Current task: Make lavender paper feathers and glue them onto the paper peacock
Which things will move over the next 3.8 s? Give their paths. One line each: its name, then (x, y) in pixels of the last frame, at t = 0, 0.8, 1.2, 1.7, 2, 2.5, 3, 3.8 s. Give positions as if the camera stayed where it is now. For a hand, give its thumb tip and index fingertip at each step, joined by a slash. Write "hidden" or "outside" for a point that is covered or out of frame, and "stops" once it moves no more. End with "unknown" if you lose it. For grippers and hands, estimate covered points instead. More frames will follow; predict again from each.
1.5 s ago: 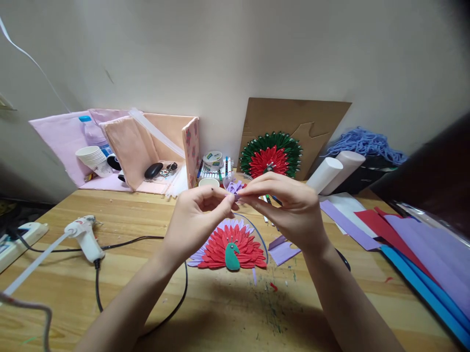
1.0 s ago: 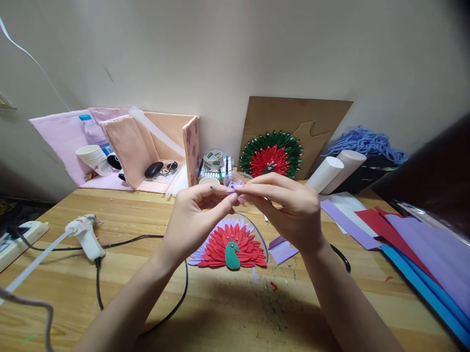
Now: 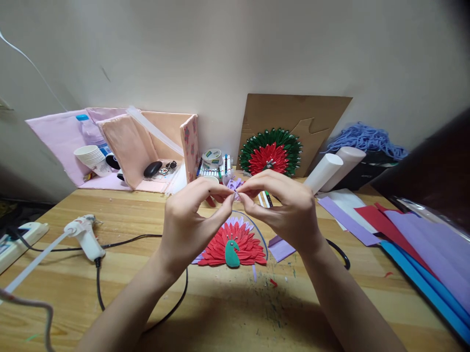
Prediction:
left hand: (231, 198)/(235, 197) (237, 200)/(235, 198) (240, 201)/(238, 199) (237, 199)/(236, 203) (239, 200)/(235, 208) (236, 202)/(236, 200) (233, 206)/(236, 203) (235, 198)/(236, 198)
right hand: (243, 194)/(238, 196) (245, 198)/(239, 197) (244, 200)/(239, 198) (245, 196)/(238, 204) (245, 200)/(236, 204) (241, 202)/(238, 198) (250, 200)/(243, 203) (246, 197)/(240, 195)

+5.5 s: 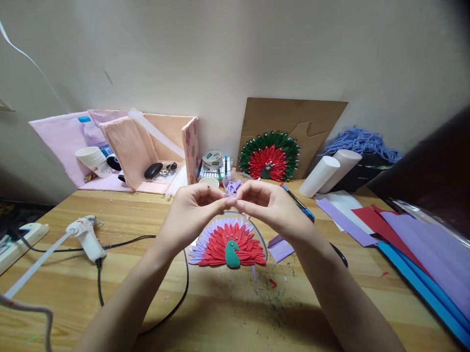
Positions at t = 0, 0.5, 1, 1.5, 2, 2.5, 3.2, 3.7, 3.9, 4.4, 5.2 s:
small lavender paper feather: (234, 198) (230, 207) (227, 195) (227, 193) (224, 190) (225, 189) (225, 190) (202, 209) (174, 239) (111, 282) (54, 282)
left hand: (238, 201)/(233, 204) (235, 212)/(227, 221) (226, 189)/(224, 197) (227, 186)/(223, 196) (220, 182)/(219, 194) (221, 183)/(220, 193) (222, 182)/(222, 196) (189, 197)/(194, 214) (162, 224)/(169, 255) (102, 282)/(110, 295) (48, 282)/(57, 286)
right hand: (234, 203)/(237, 203) (226, 219)/(226, 210) (229, 200)/(231, 195) (233, 197)/(231, 195) (236, 196)/(231, 193) (237, 194)/(231, 192) (235, 192)/(232, 194) (218, 210)/(212, 214) (197, 243)/(182, 243) (138, 269)/(133, 268) (84, 259)/(89, 256)

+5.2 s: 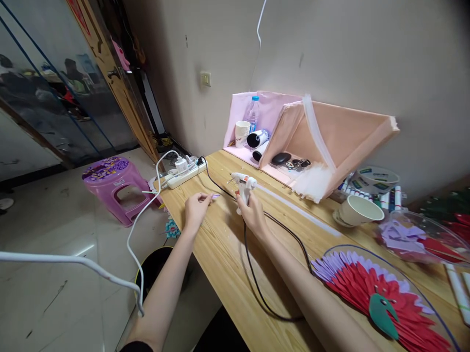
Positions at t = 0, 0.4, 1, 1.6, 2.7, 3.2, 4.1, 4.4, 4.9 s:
small lavender paper feather: (214, 197) (213, 195) (212, 196) (211, 193) (325, 254) outside hidden hidden outside
white hot glue gun: (244, 186) (238, 207) (239, 207) (248, 190) (232, 180) stops
red and lavender paper peacock: (378, 298) (378, 298) (378, 298) (378, 298) (378, 298) (378, 298) (378, 298) (384, 294) (407, 312)
left hand: (214, 195)/(213, 199) (211, 194)/(210, 199) (212, 194)/(211, 199) (208, 190)/(208, 192) (322, 246)/(319, 250) outside (367, 235)/(352, 236) (366, 241)/(351, 240) (462, 309)/(438, 305)
right hand: (239, 195)/(236, 195) (234, 216)/(233, 221) (235, 216)/(235, 221) (242, 199)/(237, 200) (337, 233)/(330, 232) outside outside outside outside

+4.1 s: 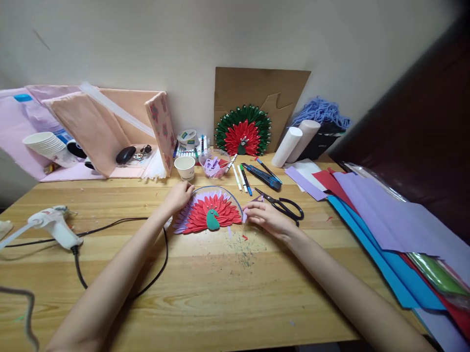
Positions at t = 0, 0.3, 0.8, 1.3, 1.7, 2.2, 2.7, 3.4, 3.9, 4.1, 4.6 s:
cut lavender paper scrap: (250, 209) (257, 185) (267, 186) stops
left hand: (194, 186)/(193, 192) (192, 192)/(191, 196) (227, 196)/(226, 200) (230, 209)/(230, 207) (230, 210)/(230, 209) (225, 208)/(225, 209) (225, 205)/(224, 207) (225, 206)/(223, 206) stops
right hand: (245, 212)/(244, 209) (256, 185)/(256, 183) (235, 196)/(239, 194) (238, 199)/(241, 199) (238, 201)/(240, 201) (233, 204)/(234, 203) (233, 205)/(232, 203) (232, 206)/(230, 205) (231, 203)/(230, 203) (231, 204)/(230, 205) (228, 206)/(227, 209)

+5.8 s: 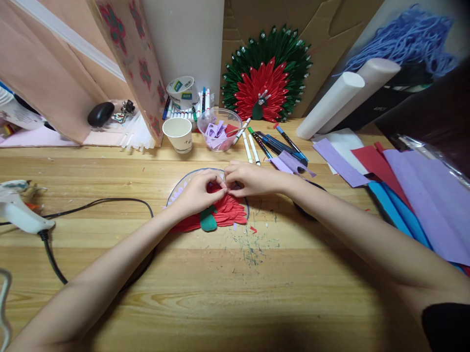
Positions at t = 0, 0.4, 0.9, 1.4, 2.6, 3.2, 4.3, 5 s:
left hand: (223, 190)/(227, 192) (225, 190)/(226, 192) (224, 190)/(225, 191) (222, 186)/(221, 187) (210, 171)/(209, 171) (211, 171)/(210, 172) (216, 177)/(214, 180) (216, 178)/(214, 180)
right hand: (231, 191)/(230, 195) (234, 192)/(229, 196) (240, 185)/(238, 189) (241, 185)/(240, 186) (233, 188)/(236, 190) (232, 187)/(235, 189) (233, 188)/(237, 189) (236, 187)/(236, 188)

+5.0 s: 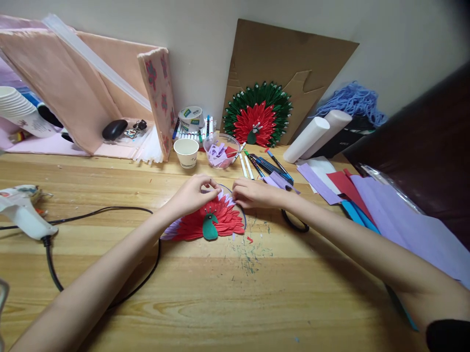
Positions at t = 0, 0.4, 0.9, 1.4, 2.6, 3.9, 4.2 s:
red and lavender paper peacock: (209, 215) (209, 215) (209, 215) (209, 215) (206, 217) (211, 199) (209, 209)
left hand: (220, 191)/(218, 193) (220, 190)/(218, 194) (221, 192)/(219, 194) (221, 192)/(220, 195) (174, 204)/(173, 198) (159, 205)/(169, 202) (173, 199)/(169, 210)
right hand: (236, 200)/(235, 201) (232, 202)/(233, 205) (231, 201)/(233, 204) (234, 201)/(236, 202) (247, 211)/(242, 206) (255, 189)/(263, 193) (244, 192)/(255, 196)

